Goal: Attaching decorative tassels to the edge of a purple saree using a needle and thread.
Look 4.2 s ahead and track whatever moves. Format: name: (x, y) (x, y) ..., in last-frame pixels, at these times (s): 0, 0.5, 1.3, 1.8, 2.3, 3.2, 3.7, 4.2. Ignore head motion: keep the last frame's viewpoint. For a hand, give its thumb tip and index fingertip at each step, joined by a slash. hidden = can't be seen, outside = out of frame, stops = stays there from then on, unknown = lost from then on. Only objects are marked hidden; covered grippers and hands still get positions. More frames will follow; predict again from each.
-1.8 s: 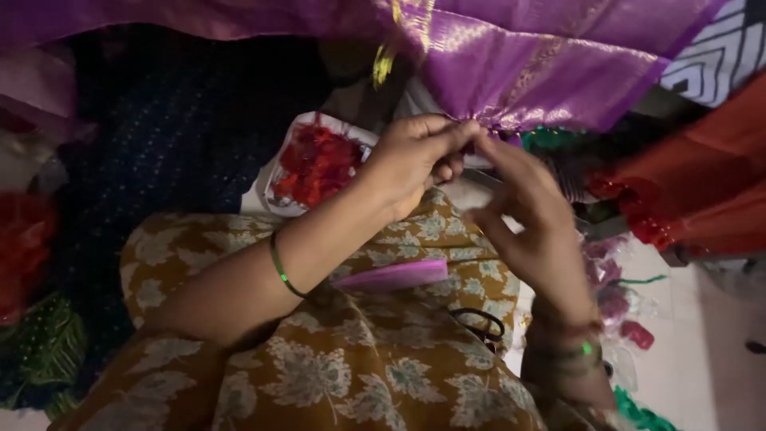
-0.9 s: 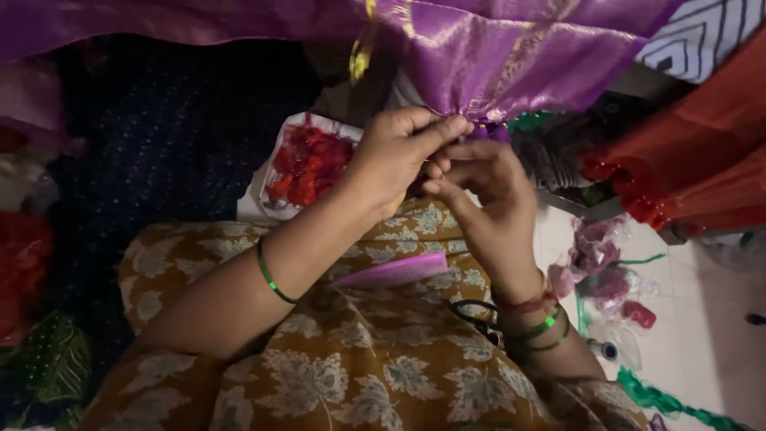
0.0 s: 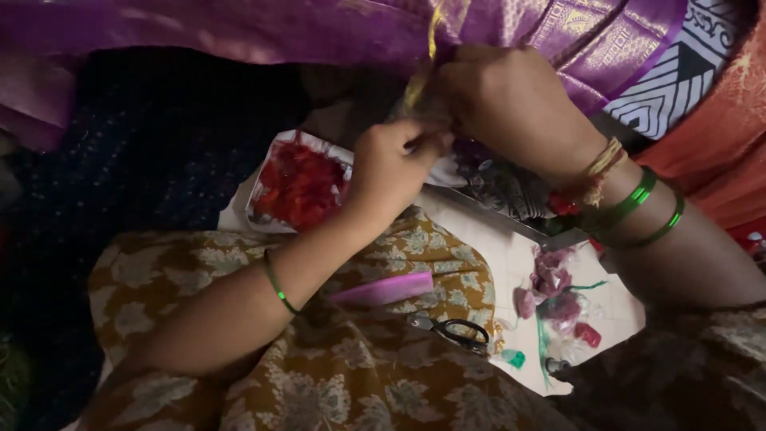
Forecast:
purple saree with gold pattern: (443, 30) (468, 47) (440, 43) (455, 43) (460, 49) (456, 60) (446, 58) (449, 46)
purple thread bundle with needle: (426, 188) (427, 190) hidden hidden hidden (458, 175) hidden hidden
left hand: (445, 138)/(447, 126) (457, 146)/(461, 139) (469, 159)/(469, 143) (460, 160)/(461, 147) (477, 160)/(477, 148) (454, 143)/(433, 134) (470, 166)/(469, 157) (457, 161)/(457, 153)
right hand: (453, 102)/(437, 92) (467, 156)/(475, 142) (490, 113)/(490, 90) (488, 142)/(479, 141) (510, 136)/(509, 132) (483, 149)/(479, 156) (480, 151)/(490, 150) (491, 162)/(495, 139)

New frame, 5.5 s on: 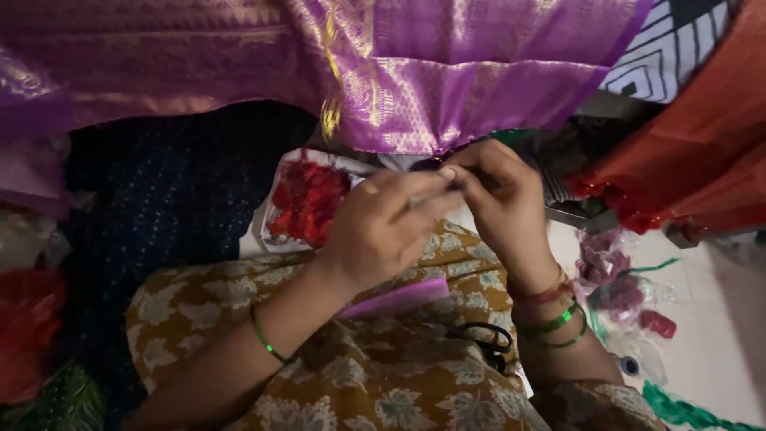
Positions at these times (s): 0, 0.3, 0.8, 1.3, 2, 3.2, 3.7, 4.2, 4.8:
purple saree with gold pattern: (401, 69) (401, 64) (386, 61) (374, 71) (368, 65) (382, 58) (385, 55) (376, 68) (376, 68)
black-handled scissors: (474, 339) (474, 339) (474, 339) (474, 339) (474, 339) (474, 339) (474, 339) (483, 347) (493, 356)
purple thread bundle with needle: (427, 166) (427, 205) (416, 175) hidden hidden (402, 203) (420, 179) (395, 160) (410, 163)
left hand: (436, 207)/(457, 194) (415, 160)/(426, 149) (407, 137)/(394, 139) (425, 157)/(431, 152) (418, 157)/(408, 156) (436, 162)/(431, 160) (403, 125)/(402, 125) (402, 157)/(397, 153) (423, 139)/(417, 139)
right hand: (446, 172)/(449, 175) (458, 172)/(463, 165) (463, 171)/(442, 160) (459, 160)/(450, 152) (437, 153)/(434, 145) (450, 181)/(451, 155) (458, 156)/(470, 152) (412, 292)/(402, 274) (511, 395)/(505, 374)

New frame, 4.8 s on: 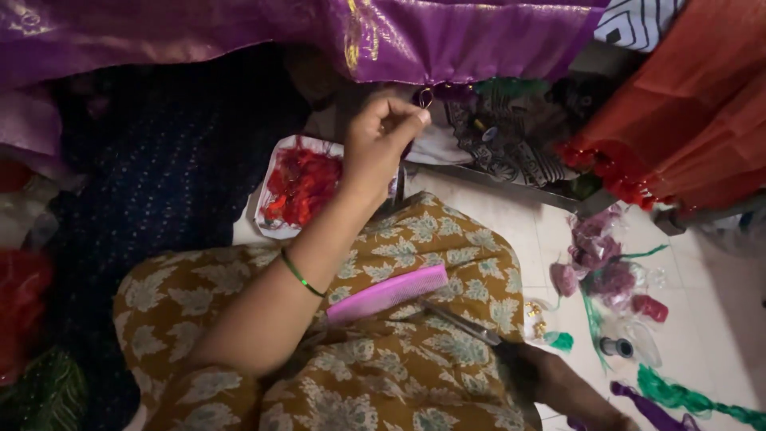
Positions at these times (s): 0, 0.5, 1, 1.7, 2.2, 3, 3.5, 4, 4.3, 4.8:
black-handled scissors: (491, 338) (499, 193) (539, 201) (500, 125) (526, 199) (461, 309) stops
purple thread bundle with needle: (409, 144) (406, 137) (403, 131) (405, 143) (383, 193) (390, 204) (568, 233) (520, 273) stops
small green tassel with needle: (559, 341) (559, 341) (559, 341) (559, 341) (559, 341) (559, 341) (559, 341) (559, 341) (559, 341) (612, 314)
left hand: (422, 118)/(416, 119) (392, 111)/(385, 113) (424, 81)/(427, 81) (412, 119)/(411, 129) (390, 157)/(398, 162) (339, 142)/(336, 119) (108, 132)/(114, 125) (340, 263)/(346, 265) (367, 303)/(366, 310) (382, 320)/(386, 331)
right hand: (509, 375)/(503, 355) (526, 245)/(525, 244) (557, 253)/(565, 240) (533, 173)/(531, 128) (541, 245)/(542, 230) (430, 221)/(423, 217) (597, 233)/(591, 237) (464, 293)/(469, 274) (571, 305)/(576, 299) (552, 349)/(551, 346)

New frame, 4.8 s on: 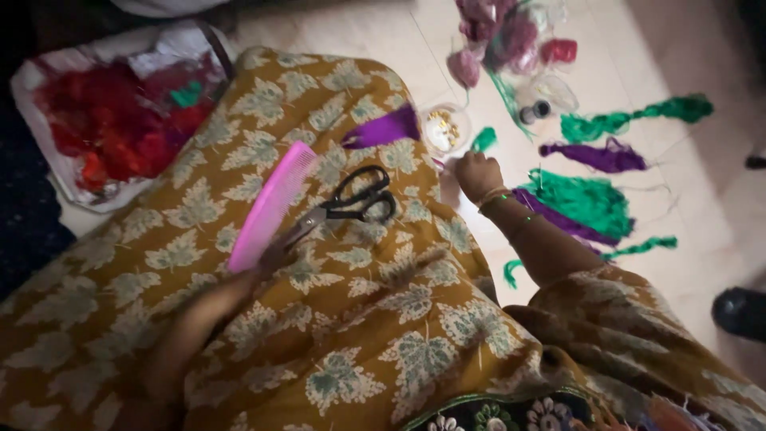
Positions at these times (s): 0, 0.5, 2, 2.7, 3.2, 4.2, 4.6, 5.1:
pink comb: (270, 207) (256, 201) (149, 303) (149, 303) (164, 284) (423, 20) (431, 86) (365, 161)
purple thread bundle with needle: (383, 129) (383, 129) (383, 129) outside outside stops
small green tassel with needle: (483, 140) hidden (16, 313) outside outside outside (225, 182) (318, 163)
left hand: (266, 255)/(284, 255) (242, 225)/(250, 216) (30, 262)/(42, 243) outside outside outside (346, 105)/(346, 112) (341, 166)/(342, 161)
right hand: (460, 167)/(459, 164) (456, 95)/(454, 89) (309, 180)/(281, 171) outside (199, 270)/(170, 262) (443, 35)/(452, 22) (443, 126)/(445, 117) (421, 180)/(418, 160)

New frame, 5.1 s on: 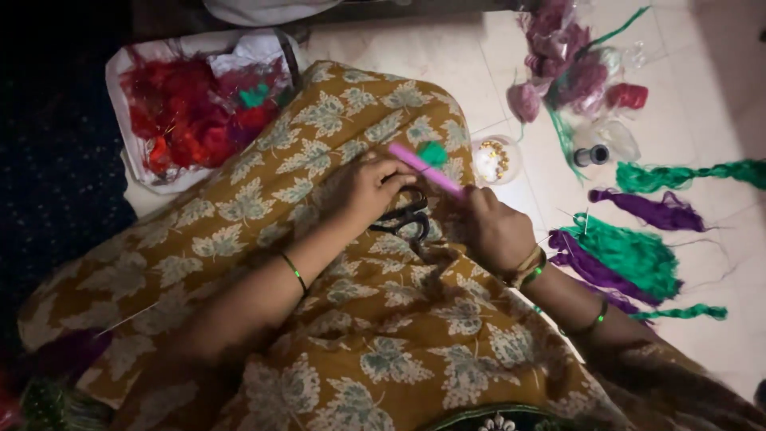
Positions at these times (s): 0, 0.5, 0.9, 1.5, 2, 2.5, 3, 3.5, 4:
pink comb: (436, 176) (481, 139) (428, 177) (434, 143) (310, 262) stops
small green tassel with needle: (432, 154) (431, 160) (426, 159) (359, 165) (269, 217) (338, 174) (314, 137) (253, 139) (224, 174)
left hand: (412, 178)/(414, 173) (414, 181)/(412, 179) (407, 181)/(402, 179) (352, 161)/(344, 161) (307, 223)/(281, 173) (186, 31)/(176, 7) (187, 77)/(210, 67) (189, 123)/(197, 108) (162, 110)/(228, 142)
right hand: (482, 202)/(482, 183) (510, 169)/(515, 162) (472, 202)/(463, 186) (468, 180)/(463, 165) (293, 213)/(280, 198) (326, 156)/(325, 145) (288, 87)/(290, 91) (268, 94)/(253, 101) (234, 115)/(231, 106)

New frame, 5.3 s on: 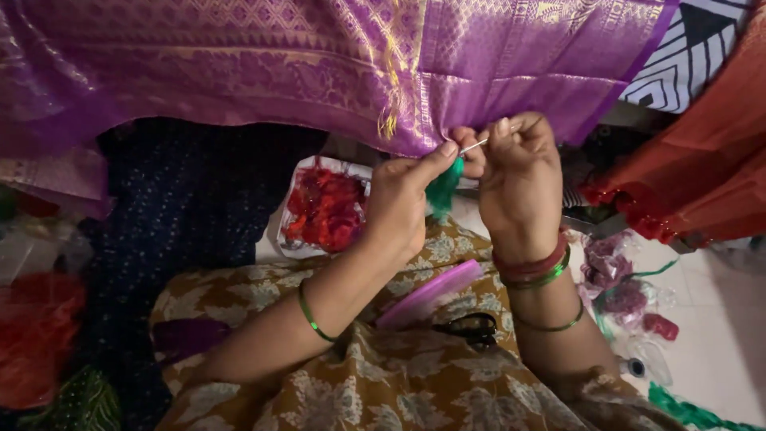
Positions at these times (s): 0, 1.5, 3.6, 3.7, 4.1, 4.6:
purple saree with gold pattern: (407, 72) (409, 85) hidden (454, 118) (449, 95) (449, 77)
pink comb: (431, 295) (431, 295) (545, 189) (510, 204) (480, 171) (492, 200)
small green tassel with needle: (443, 188) (476, 152) hidden (418, 134) (422, 147) (428, 148)
right hand: (504, 120)/(507, 123) (540, 120)/(541, 119) (559, 211)/(565, 204) (536, 220)/(534, 213) (529, 166)/(506, 157) (508, 178)/(493, 166)

